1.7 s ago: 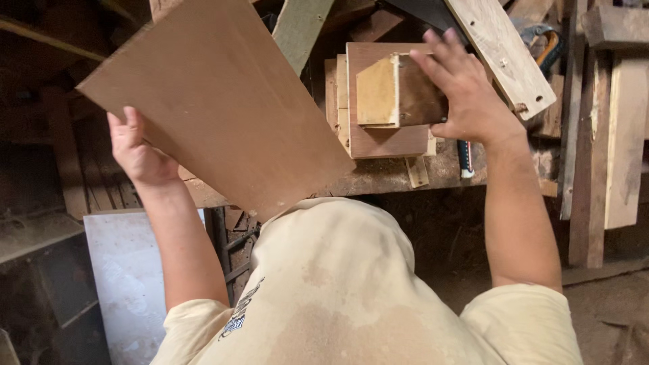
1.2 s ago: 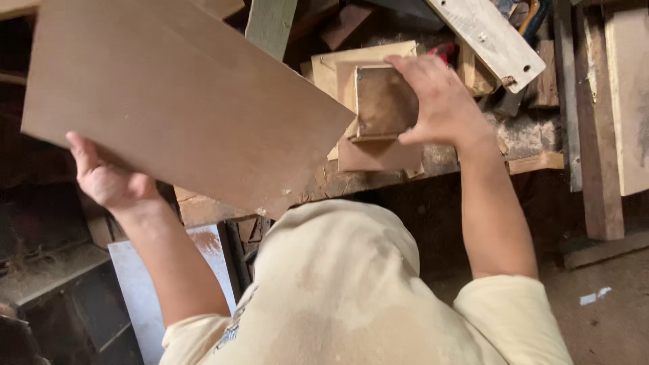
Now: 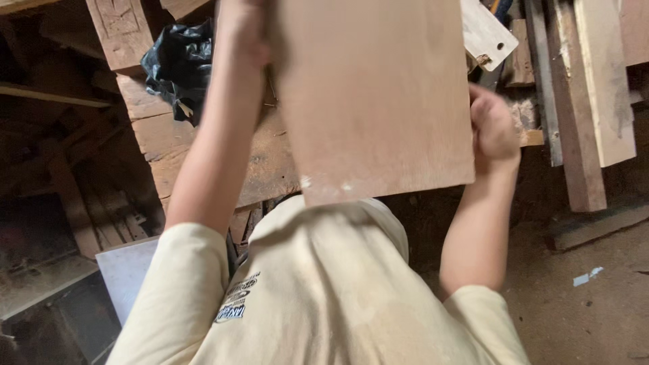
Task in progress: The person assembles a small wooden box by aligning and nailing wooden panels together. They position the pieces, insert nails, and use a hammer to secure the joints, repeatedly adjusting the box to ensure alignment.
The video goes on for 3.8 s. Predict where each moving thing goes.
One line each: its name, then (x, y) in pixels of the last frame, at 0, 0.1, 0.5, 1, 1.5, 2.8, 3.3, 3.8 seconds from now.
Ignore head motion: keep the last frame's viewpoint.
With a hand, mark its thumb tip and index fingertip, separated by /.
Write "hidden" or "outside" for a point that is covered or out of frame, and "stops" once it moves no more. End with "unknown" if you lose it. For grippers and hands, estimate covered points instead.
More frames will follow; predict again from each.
large rectangular plywood panel: (373, 81) (384, 75) (382, 67) (371, 75) (334, 52) (460, 8) (378, 65) (332, 154)
wooden box with nailed square plywood base: hidden hidden hidden (325, 116) (337, 90) (350, 30) (294, 15) (343, 51)
right hand: (486, 94)/(451, 81) (480, 101)/(449, 88) (464, 105)/(451, 99) (417, 89)/(457, 50) (331, 96)/(359, 42) (478, 110)/(454, 56) (378, 122)/(368, 76) (391, 108)/(386, 107)

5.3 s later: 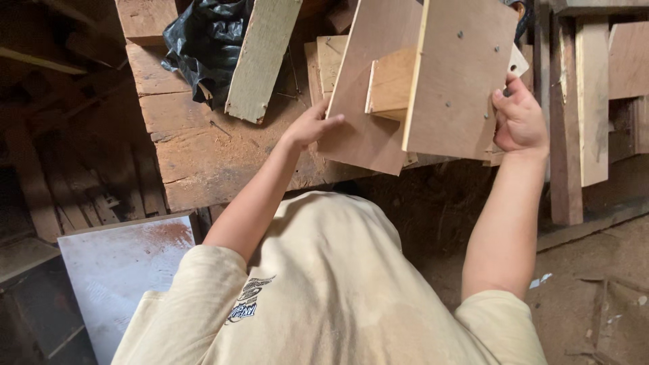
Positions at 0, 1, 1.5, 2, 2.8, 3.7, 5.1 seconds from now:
large rectangular plywood panel: (363, 96) (367, 109) (398, 126) (398, 126) (398, 126) (398, 126) (358, 124)
wooden box with nailed square plywood base: (446, 79) (434, 68) (418, 73) (384, 28) (367, 19) (351, 25) (386, 9)
left hand: (343, 115)/(337, 92) (363, 157)/(361, 155) (343, 42)/(344, 31) (314, 60)/(305, 40) (315, 73)/(295, 52) (275, 113)/(275, 109) (338, 151)/(326, 137)
right hand: (496, 92)/(495, 71) (489, 41)/(486, 17) (451, 29)/(439, 2) outside outside (429, 9)/outside outside

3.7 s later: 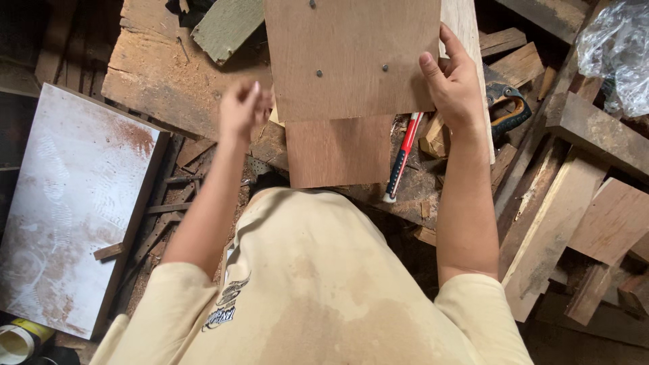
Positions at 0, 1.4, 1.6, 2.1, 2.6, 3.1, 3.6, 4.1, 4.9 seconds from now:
large rectangular plywood panel: (339, 142) (317, 133) (303, 128) (310, 122) (323, 147) stops
wooden box with nailed square plywood base: (353, 39) (378, 43) (361, 50) (357, 66) (346, 66) (353, 65) (374, 61) (380, 60) (392, 61)
left hand: (257, 86)/(261, 84) (299, 150)/(300, 134) (283, 141)/(288, 125) (282, 129)/(277, 123) (278, 52)/(282, 30) (278, 57)/(282, 32) (292, 62)/(297, 40) (308, 52)/(303, 17) (355, 89)/(363, 44)
right hand: (426, 57)/(440, 27) (443, 49)/(461, 14) (429, 61)/(456, 28) (416, 80)/(451, 50) (413, 78)/(451, 48) (412, 78)/(450, 49) (430, 98)/(452, 74) (422, 113)/(448, 87) (424, 105)/(454, 83)

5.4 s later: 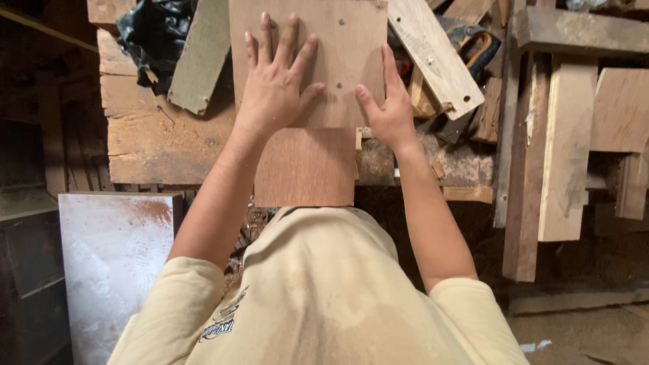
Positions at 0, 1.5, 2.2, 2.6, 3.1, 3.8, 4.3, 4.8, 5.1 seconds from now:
wooden box with nailed square plywood base: (309, 59) (319, 68) stops
pale plank with holes: (431, 49) (431, 49) (431, 49) (431, 49) (425, 69) (426, 61) (426, 46) (443, 41) (447, 45)
left hand: (325, 87)/(311, 37) (317, 91)/(313, 34) (220, 153)/(220, 157) (276, 166)/(283, 172) (317, 163)/(317, 162) (365, 151)/(363, 149) (421, 118)/(411, 87) (433, 102)/(424, 73) (406, 123)/(405, 113)
right hand: (357, 89)/(386, 45) (408, 167)/(416, 155) (393, 164)/(397, 150) (414, 135)/(421, 124) (418, 134)/(446, 93) (420, 137)/(446, 104) (433, 138)/(467, 111) (437, 125)/(477, 100) (444, 121)/(478, 98)

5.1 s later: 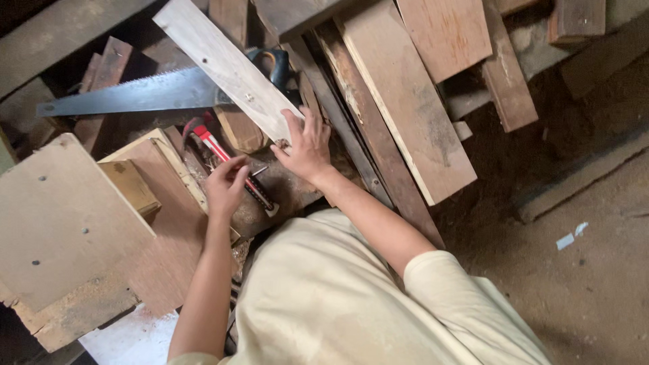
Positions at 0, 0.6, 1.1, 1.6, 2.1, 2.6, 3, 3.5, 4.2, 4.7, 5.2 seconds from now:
pale plank with holes: (231, 71) (220, 78) stops
long stained plywood board: (406, 101) (406, 101) (406, 101) (406, 101) (388, 102) (385, 106) (393, 97) (381, 98) (369, 111) stops
narrow brown wood strip: (505, 66) (505, 66) (505, 66) (505, 66) (505, 66) (505, 66) (505, 66) (505, 66) (478, 36) (479, 44) (486, 80)
small plywood panel with protruding nails: (446, 30) (446, 30) (446, 30) (446, 30) (446, 30) (446, 30) (446, 30) (446, 30) (446, 30) (446, 30) (429, 30)
left hand: (246, 168)/(242, 157) (259, 203)/(233, 182) (260, 200)/(248, 185) (270, 201)/(271, 200) (303, 205)/(302, 197) (282, 208)/(281, 200) (267, 211)/(271, 203) (290, 194)/(292, 189) (337, 182)/(333, 175) (346, 180)/(340, 174) (360, 155)/(357, 149)
right hand: (276, 148)/(285, 110) (246, 200)/(252, 195) (242, 199)/(246, 185) (367, 132)/(405, 86) (372, 144)/(426, 92) (356, 136)/(413, 76) (358, 126)/(407, 66) (371, 132)/(417, 85) (473, 114)/(511, 74) (464, 113)/(498, 74) (434, 74)/(479, 38)

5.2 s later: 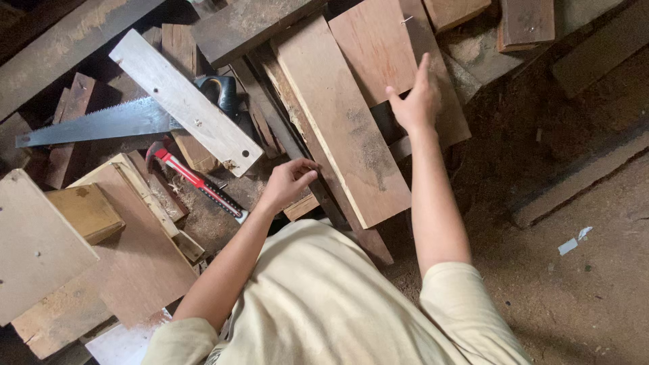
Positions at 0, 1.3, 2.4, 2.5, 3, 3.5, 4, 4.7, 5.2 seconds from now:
small plywood panel with protruding nails: (375, 49) (241, 160) (174, 265) (172, 268) (135, 274) (108, 292) (137, 281) (158, 271) (137, 275)
left hand: (314, 174)/(314, 168) (220, 205)/(210, 182) (160, 280)/(171, 263) (159, 276)/(168, 262) (108, 283)/(115, 267) (91, 306)/(82, 292) (103, 292)/(97, 273) (126, 278)/(138, 260) (112, 284)/(102, 272)
right hand: (388, 90)/(430, 53) (297, 164)/(286, 150) (191, 264)/(190, 231) (183, 272)/(177, 246) (167, 265)/(154, 251) (156, 276)/(140, 270) (165, 261)/(160, 240) (166, 245)/(175, 245) (172, 267)/(166, 252)

